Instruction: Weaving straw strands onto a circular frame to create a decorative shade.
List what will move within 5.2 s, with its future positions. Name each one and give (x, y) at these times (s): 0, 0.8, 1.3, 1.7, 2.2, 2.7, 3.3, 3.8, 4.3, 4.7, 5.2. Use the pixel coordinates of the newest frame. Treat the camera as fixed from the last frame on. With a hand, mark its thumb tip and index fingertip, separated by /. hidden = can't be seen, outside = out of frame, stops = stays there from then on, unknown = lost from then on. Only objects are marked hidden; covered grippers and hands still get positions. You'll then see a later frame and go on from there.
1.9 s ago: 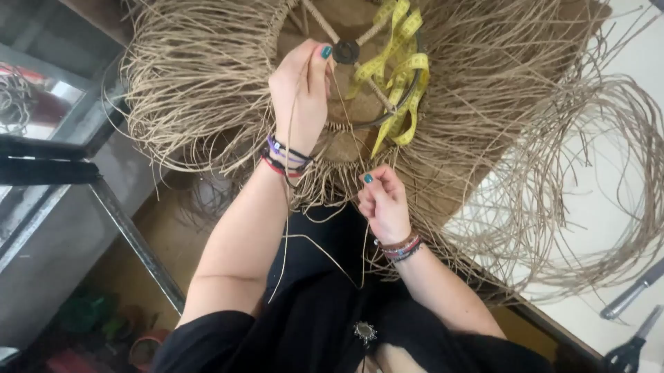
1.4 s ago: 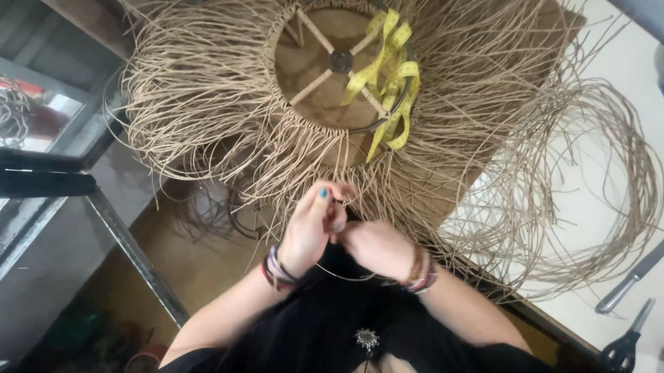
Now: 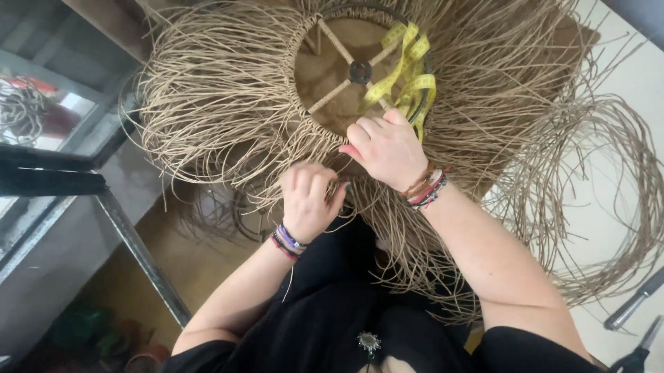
tan straw strand: hidden (525, 228) (531, 199) (609, 241) (548, 264) (527, 287) (570, 313) (512, 304) (501, 279) (520, 310) (511, 292)
left hand: (347, 183)/(335, 177) (515, 224)/(529, 217) (549, 169)/(539, 166) (657, 150)/(657, 165) (513, 221)/(512, 231) (439, 219)/(437, 230) (472, 339)/(468, 344) (476, 197)/(488, 214) (440, 164)/(453, 181) (532, 283)/(569, 291) (519, 268)/(518, 297)
right hand: (337, 148)/(358, 139) (514, 286)/(531, 265) (548, 288)/(556, 276) (571, 304)/(567, 292) (615, 302)/(607, 293) (626, 319)/(617, 328) (618, 293)/(607, 293) (559, 347)/(541, 340) (580, 350)/(568, 341) (520, 324)/(510, 317) (521, 328)/(504, 316)

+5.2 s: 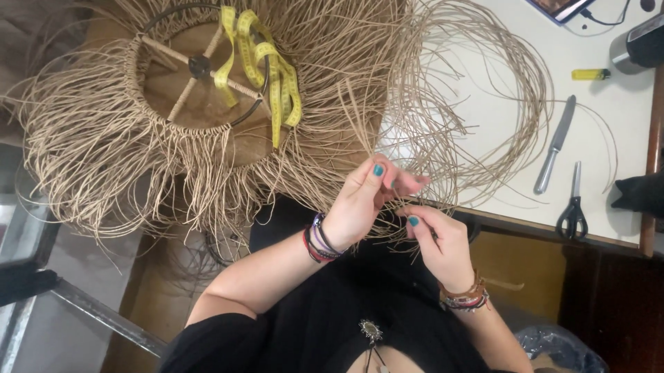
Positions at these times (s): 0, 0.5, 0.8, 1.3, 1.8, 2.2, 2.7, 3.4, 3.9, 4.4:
tan straw strand: (390, 186) (329, 195) (337, 209) (321, 194) (307, 182) (238, 118) (264, 129) (263, 104) (261, 123) (297, 159)
left hand: (378, 161)/(389, 186) (232, 151)/(237, 157) (318, 214)/(291, 161) (294, 204)/(298, 211) (240, 192)/(277, 170) (249, 121)/(235, 105) (304, 175)/(305, 159) (267, 91)/(259, 69) (291, 165)/(303, 147) (257, 129)/(216, 99)
right hand: (416, 214)/(402, 211) (430, 219)/(422, 216) (359, 211)/(359, 211) (353, 185)/(347, 186) (331, 152)/(317, 160) (239, 102)/(235, 101) (286, 144)/(265, 142) (292, 123)/(284, 116) (278, 133)/(271, 132) (281, 135)/(272, 136)

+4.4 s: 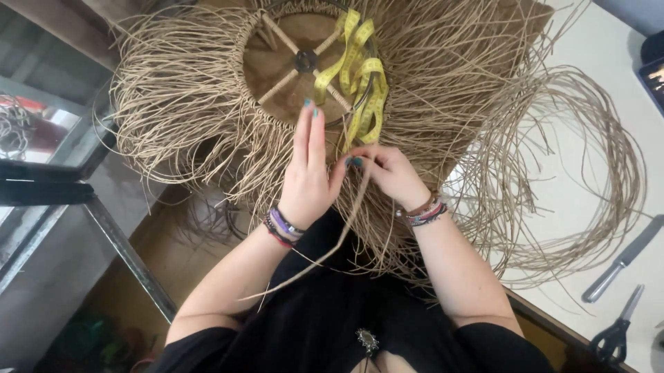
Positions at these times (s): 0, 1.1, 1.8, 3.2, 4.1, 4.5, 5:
tan straw strand: (363, 186) (325, 140) (314, 125) hidden hidden hidden hidden
tan straw strand: hidden hidden hidden (508, 213) (428, 224) (378, 248) (487, 266)
left hand: (344, 152)/(319, 112) (300, 105)/(312, 114) (273, 68)/(292, 78) (477, 227)/(493, 228) (371, 135)/(387, 152) (377, 223)/(391, 239) (447, 335)/(464, 343)
right hand: (357, 157)/(348, 155) (340, 155)/(337, 146) (341, 163)/(338, 163) (537, 221)/(530, 212) (597, 278)/(604, 268) (565, 283)/(564, 235) (512, 252)/(493, 229)

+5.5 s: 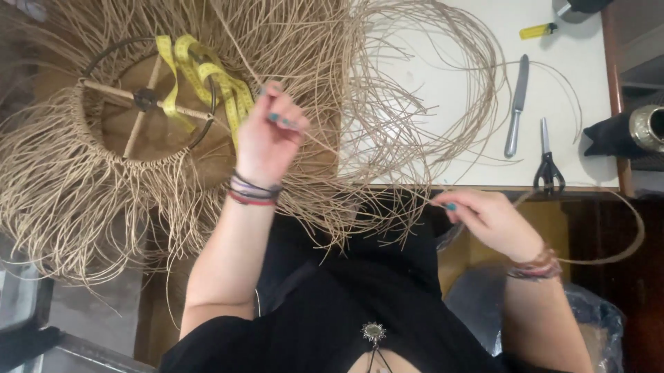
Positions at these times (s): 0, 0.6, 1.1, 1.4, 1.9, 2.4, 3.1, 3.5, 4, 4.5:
tan straw strand: (368, 171) (398, 177) (397, 177) (388, 180) (306, 198) (305, 204) (251, 204) (227, 188) (200, 140) (222, 142)
left hand: (264, 89)/(271, 94) (386, 163)/(403, 156) (397, 176)/(416, 169) (381, 161)/(396, 173) (187, 170)/(196, 163) (296, 225)/(294, 205) (213, 229)/(220, 230) (190, 223)/(200, 206) (223, 166)/(193, 142) (258, 172)/(264, 176)
right hand: (453, 206)/(438, 201) (411, 181)/(402, 184) (400, 183)/(392, 188) (392, 188)/(380, 192) (418, 203)/(409, 204) (320, 201)/(320, 205) (286, 177)/(278, 185) (264, 147)/(250, 156) (197, 125)/(208, 127) (236, 147)/(223, 154)

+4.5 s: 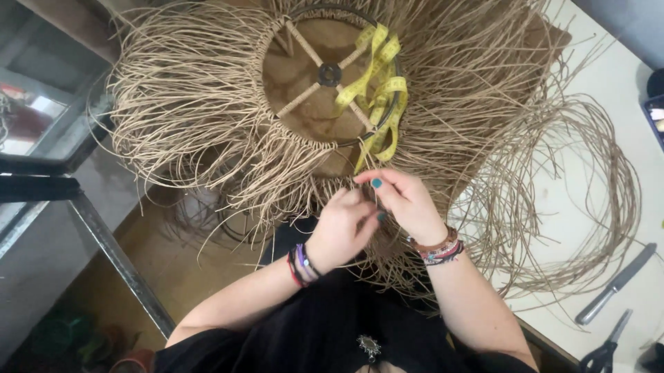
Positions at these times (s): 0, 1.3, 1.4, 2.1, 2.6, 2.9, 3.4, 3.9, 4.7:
tan straw strand: (366, 164) (340, 198) (333, 202) (349, 163) (342, 149) (343, 159) (322, 179) hidden hidden
left hand: (379, 212)/(379, 215) (292, 223)/(309, 208) (276, 242)/(272, 219) (340, 145)/(351, 150) (300, 81)/(312, 96) (297, 112)/(320, 126) (316, 183)/(321, 197) (222, 218)/(248, 211) (521, 223)/(546, 212)
right hand: (380, 181)/(362, 177) (371, 179)/(362, 178) (368, 179)/(357, 179) (362, 173)/(355, 161) (365, 185)/(359, 177) (363, 186)/(352, 179) (351, 161)/(340, 142) (341, 157)/(337, 135) (538, 237)/(532, 225)

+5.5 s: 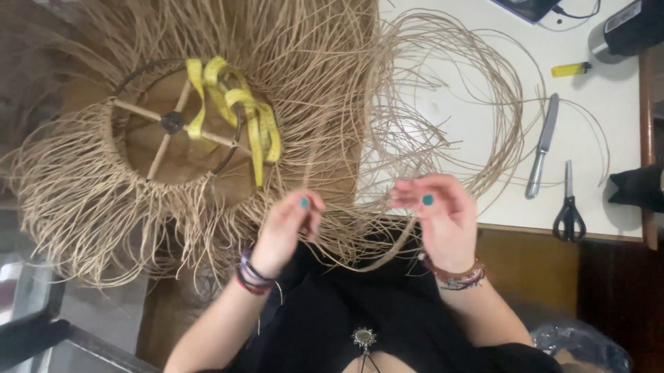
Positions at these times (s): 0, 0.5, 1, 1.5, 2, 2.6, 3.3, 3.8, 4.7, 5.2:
tan straw strand: (358, 267) (333, 247) (313, 235) (328, 218) (300, 226) (269, 221) (286, 222) (255, 222) (254, 210) (259, 218)
left hand: (304, 198)/(322, 204) (321, 289)/(343, 249) (217, 164)/(232, 177) (328, 237)/(337, 237) (279, 212)/(317, 203) (167, 193)/(193, 196) (264, 245)/(268, 239) (208, 253)/(219, 250) (210, 252)/(226, 248) (205, 243)/(242, 237)
right hand: (423, 199)/(417, 182) (335, 224)/(328, 223) (383, 261)/(372, 256) (312, 201)/(300, 203) (309, 230)/(309, 254) (374, 224)/(364, 225) (313, 211)/(310, 210) (301, 198)/(301, 202) (302, 184)/(290, 181) (302, 178)/(290, 185)

